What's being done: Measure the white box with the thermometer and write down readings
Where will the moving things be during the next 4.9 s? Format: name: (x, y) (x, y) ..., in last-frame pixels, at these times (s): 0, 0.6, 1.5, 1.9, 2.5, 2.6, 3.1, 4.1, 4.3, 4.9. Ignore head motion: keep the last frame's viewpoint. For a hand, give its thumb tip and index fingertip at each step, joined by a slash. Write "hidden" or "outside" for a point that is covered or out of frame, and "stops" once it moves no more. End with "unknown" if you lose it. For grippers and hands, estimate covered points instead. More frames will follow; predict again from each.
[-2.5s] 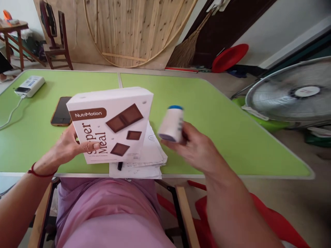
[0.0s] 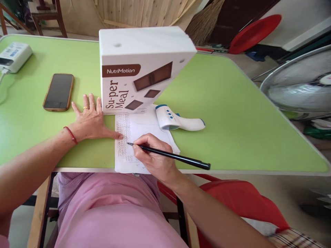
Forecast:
black pen: (169, 155) (170, 155) (172, 156) (176, 154) (175, 155) (177, 155) (173, 154) (170, 151) (170, 151) (174, 152)
right hand: (136, 146)/(136, 150) (137, 145)/(138, 149) (138, 144)/(139, 150) (141, 144)/(142, 150) (140, 145)/(142, 151) (141, 144)/(143, 151) (139, 144)/(140, 149) (138, 141)/(138, 145) stops

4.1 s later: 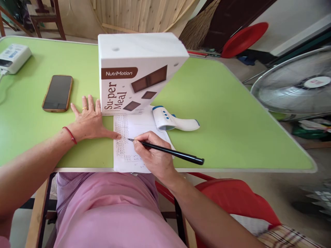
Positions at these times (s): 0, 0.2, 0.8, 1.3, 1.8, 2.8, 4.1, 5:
white Super Meal box: (138, 76) (138, 76) (138, 76) (138, 76) (138, 76) hidden (129, 108) (130, 110)
white and blue infrared thermometer: (173, 121) (173, 121) (173, 121) (173, 121) (173, 121) (173, 121) (179, 110) (164, 155)
black pen: (166, 150) (166, 150) (170, 151) (168, 151) (167, 151) (150, 146) (156, 157) (156, 157)
right hand: (136, 141)/(136, 145) (136, 141)/(136, 145) (138, 140)/(139, 145) (137, 142)/(137, 146) (135, 143)/(137, 148) (151, 131)/(137, 129) (172, 123)/(176, 112) (143, 173)/(136, 156)

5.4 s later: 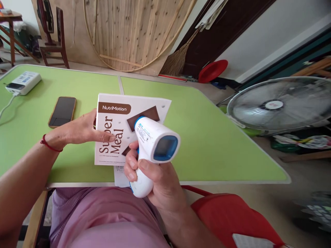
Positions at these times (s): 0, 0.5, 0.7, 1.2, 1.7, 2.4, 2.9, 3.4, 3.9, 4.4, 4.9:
white Super Meal box: (130, 130) (130, 130) (130, 130) (130, 130) (129, 130) (124, 122) (123, 102) (128, 103) stops
white and blue infrared thermometer: (152, 149) (151, 149) (152, 149) (152, 150) (150, 151) (162, 143) (158, 142) (165, 143) stops
black pen: (153, 171) (153, 171) (153, 171) (153, 171) (153, 171) (153, 171) (153, 171) (146, 159) (187, 169) (167, 163) (160, 164)
left hand: (122, 145)/(120, 134) (121, 146)/(124, 123) (121, 145)/(124, 124) (122, 144)/(119, 133) (117, 150)/(121, 134) (111, 143)/(116, 127) (110, 127)/(105, 106) (101, 132)/(92, 123) (114, 160)/(122, 142) (120, 158)/(121, 141) (121, 159)/(122, 142)
right hand: (135, 158)/(130, 150) (134, 158)/(132, 157) (135, 158)/(132, 154) (136, 158)/(132, 153) (134, 157)/(129, 151) (159, 152)/(161, 137) (163, 146)/(155, 135) (142, 151)/(133, 141) (160, 152)/(149, 152) (135, 156)/(137, 159) (133, 156)/(134, 162)

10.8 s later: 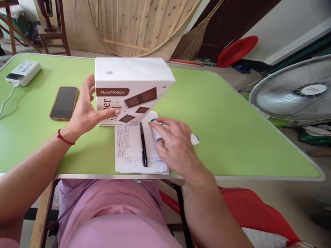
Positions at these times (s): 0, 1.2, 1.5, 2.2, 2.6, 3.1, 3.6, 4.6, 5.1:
white Super Meal box: hidden (125, 120) (127, 119) (127, 119) (127, 120) (127, 120) (128, 119) (127, 101) (126, 96)
white and blue infrared thermometer: (171, 132) (159, 149) (151, 141) (151, 142) (152, 142) (151, 143) (189, 137) (173, 136) (173, 136)
black pen: (144, 145) (144, 145) (144, 145) (144, 145) (144, 145) (144, 145) (144, 145) (144, 145) (136, 154)
right hand: (161, 137)/(147, 123) (141, 162)/(132, 150) (129, 157)/(130, 155) (129, 156)/(130, 159) (128, 157)/(136, 165) (129, 157)/(133, 162) (167, 155)/(166, 140) (145, 135)/(132, 132) (147, 141)/(139, 144)

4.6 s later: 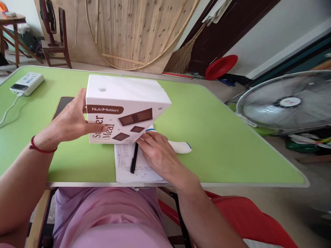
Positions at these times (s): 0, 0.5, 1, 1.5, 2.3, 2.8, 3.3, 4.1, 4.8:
black pen: (134, 158) (134, 162) (169, 159) (171, 165) (166, 167) stops
left hand: (109, 131)/(104, 98) (111, 123)/(107, 99) (101, 136)/(97, 128) (111, 169)/(124, 156) (110, 170)/(124, 161) stops
right hand: (142, 144)/(130, 140) (145, 149)/(137, 152) (138, 156)/(137, 155) (137, 158)/(139, 160) (134, 160)/(137, 165) stops

